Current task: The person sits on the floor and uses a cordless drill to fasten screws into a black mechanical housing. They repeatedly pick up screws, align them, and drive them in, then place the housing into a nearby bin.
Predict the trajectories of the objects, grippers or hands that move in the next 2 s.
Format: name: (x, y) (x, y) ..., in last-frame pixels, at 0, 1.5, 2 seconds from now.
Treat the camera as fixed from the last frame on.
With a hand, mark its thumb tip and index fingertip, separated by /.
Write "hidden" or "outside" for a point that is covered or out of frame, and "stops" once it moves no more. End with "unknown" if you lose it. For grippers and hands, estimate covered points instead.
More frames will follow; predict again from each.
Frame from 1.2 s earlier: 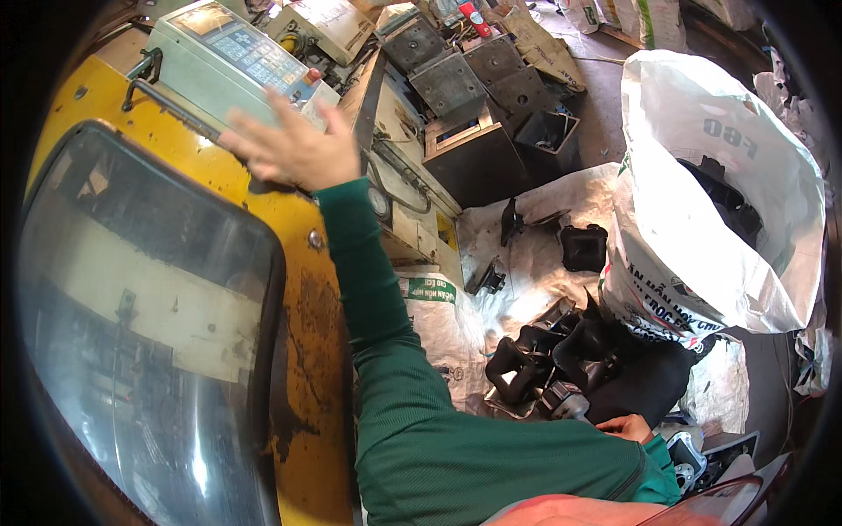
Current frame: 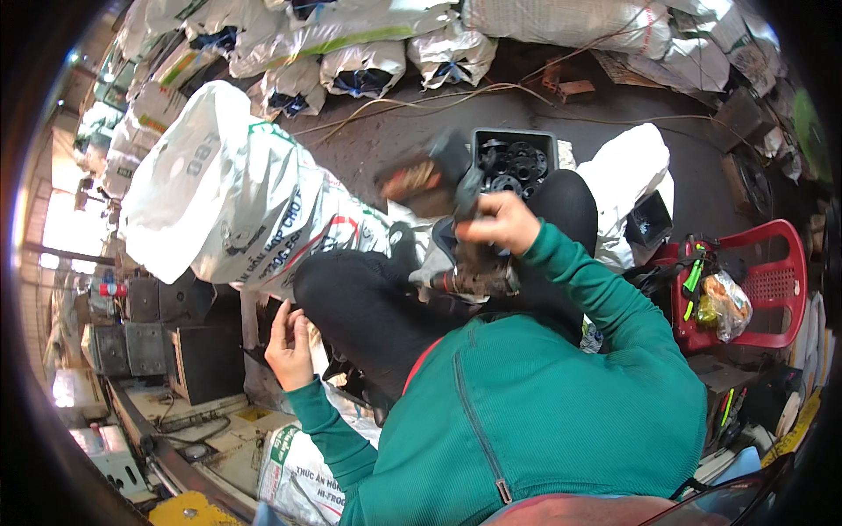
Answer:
cordless drill: (463, 217) (536, 168) (536, 168)
black mechanical housing: (445, 242) (497, 244) (497, 235)
left hand: (300, 320)/(286, 303) (472, 259)/(477, 211) (479, 247)/(468, 201)
right hand: (463, 229)/(459, 222) (641, 184)/(640, 188) (638, 201)/(654, 203)

